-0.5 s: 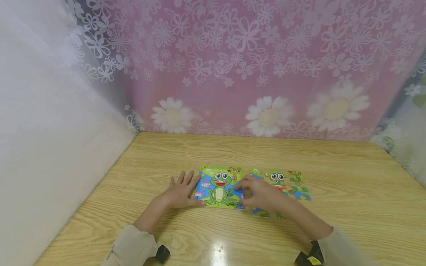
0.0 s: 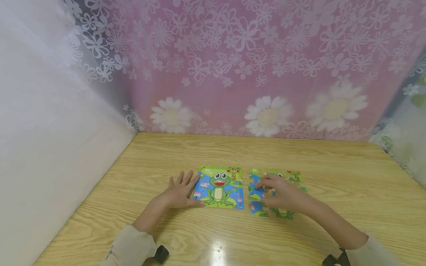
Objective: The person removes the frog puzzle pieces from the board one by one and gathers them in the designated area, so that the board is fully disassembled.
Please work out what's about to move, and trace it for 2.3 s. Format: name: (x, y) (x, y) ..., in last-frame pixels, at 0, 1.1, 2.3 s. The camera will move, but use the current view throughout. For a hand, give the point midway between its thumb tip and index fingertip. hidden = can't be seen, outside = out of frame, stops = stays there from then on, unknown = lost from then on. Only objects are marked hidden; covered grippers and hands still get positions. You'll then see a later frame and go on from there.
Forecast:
blue and green corner puzzle piece: (258, 193) (305, 205) (308, 211)
right hand: (263, 194) (310, 207) (314, 215)

